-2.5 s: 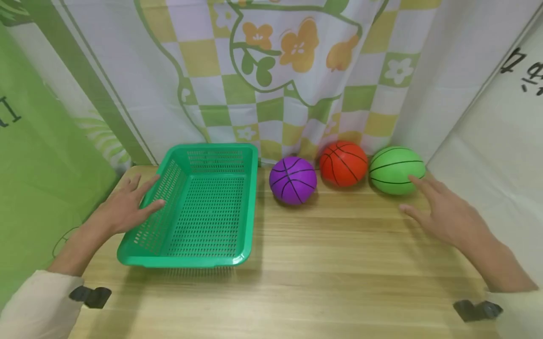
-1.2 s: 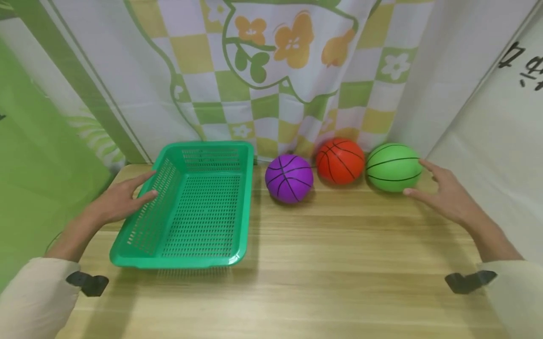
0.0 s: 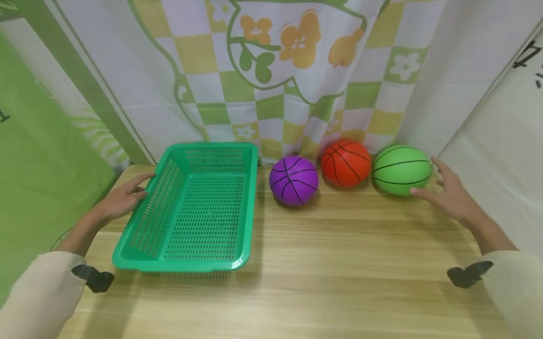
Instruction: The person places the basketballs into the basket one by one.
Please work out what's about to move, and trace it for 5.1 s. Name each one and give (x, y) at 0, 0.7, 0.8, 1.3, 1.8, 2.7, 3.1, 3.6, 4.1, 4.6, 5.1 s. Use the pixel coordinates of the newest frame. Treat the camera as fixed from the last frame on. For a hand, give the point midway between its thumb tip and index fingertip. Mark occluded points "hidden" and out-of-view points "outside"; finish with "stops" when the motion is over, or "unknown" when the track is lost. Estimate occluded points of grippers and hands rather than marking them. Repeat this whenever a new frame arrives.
green basketball: (402, 170) (402, 170) (402, 170) (402, 170) (399, 169) (403, 178) (402, 181) (394, 181) (377, 181) (352, 182) (315, 182)
right hand: (423, 172) (423, 171) (424, 171) (420, 167) (412, 164) (414, 172) (414, 175) (406, 178) (389, 181) (365, 181) (327, 181)

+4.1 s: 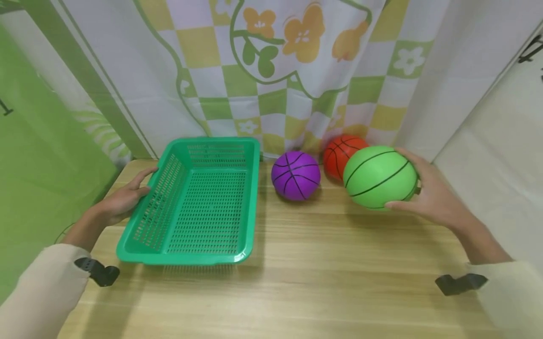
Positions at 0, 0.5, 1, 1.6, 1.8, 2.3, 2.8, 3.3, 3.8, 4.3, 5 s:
green basketball: (380, 177) (355, 178) (318, 177) (282, 183) (274, 185) (249, 193) (222, 202) (204, 212) (200, 214) (198, 217) (198, 222)
right hand: (392, 177) (368, 177) (330, 176) (294, 183) (287, 184) (264, 190) (242, 199) (223, 209) (217, 213) (214, 217) (213, 228)

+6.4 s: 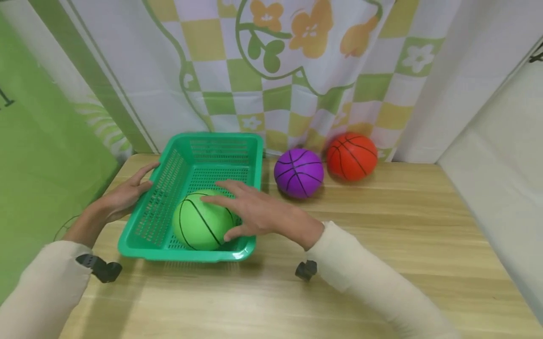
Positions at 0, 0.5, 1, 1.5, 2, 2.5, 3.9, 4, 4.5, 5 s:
right hand: (218, 219) (230, 211) (248, 202) (265, 194) (284, 190) (313, 181) (357, 175) (359, 176) (371, 174) (377, 169)

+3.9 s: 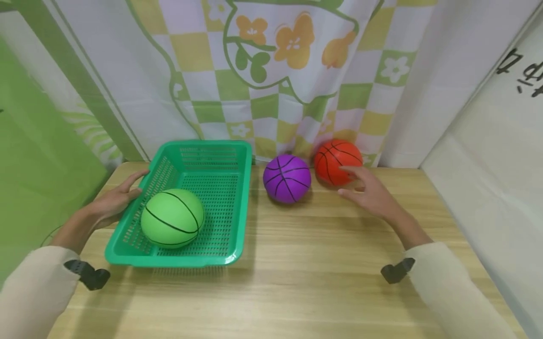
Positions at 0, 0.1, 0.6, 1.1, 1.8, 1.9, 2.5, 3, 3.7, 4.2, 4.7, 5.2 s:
red-orange basketball: (339, 162) (339, 162) (339, 162) (339, 162) (339, 162) (339, 162) (339, 162) (338, 164) (337, 164) (337, 163) (339, 166) (344, 172)
right hand: (342, 179) (344, 180) (355, 178) (361, 174) (360, 175) (359, 173) (356, 168) (351, 162) (347, 158) (346, 157) (348, 159) (352, 164)

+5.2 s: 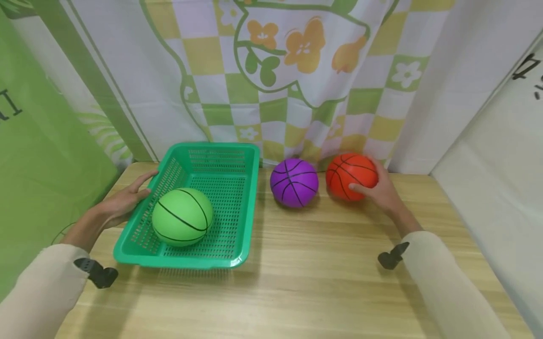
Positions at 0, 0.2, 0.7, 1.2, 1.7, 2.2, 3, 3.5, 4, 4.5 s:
red-orange basketball: (352, 177) (353, 180) (347, 189) (350, 195) (350, 196) (339, 195) (323, 186) (315, 182) (302, 177) (283, 173)
right hand: (361, 169) (361, 172) (357, 180) (360, 185) (361, 186) (350, 185) (335, 176) (326, 173) (314, 167) (294, 163)

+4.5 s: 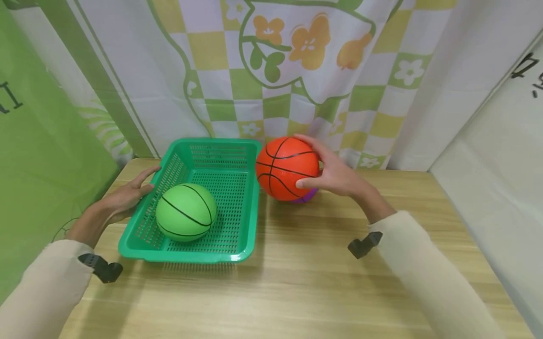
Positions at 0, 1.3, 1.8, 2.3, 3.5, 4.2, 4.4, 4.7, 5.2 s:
red-orange basketball: (288, 169) (250, 160) (235, 162) (224, 169) (226, 175) (225, 175) (225, 178) stops
right hand: (298, 159) (259, 150) (242, 155) (227, 166) (227, 168) (227, 167) (228, 172) (228, 175) (232, 172)

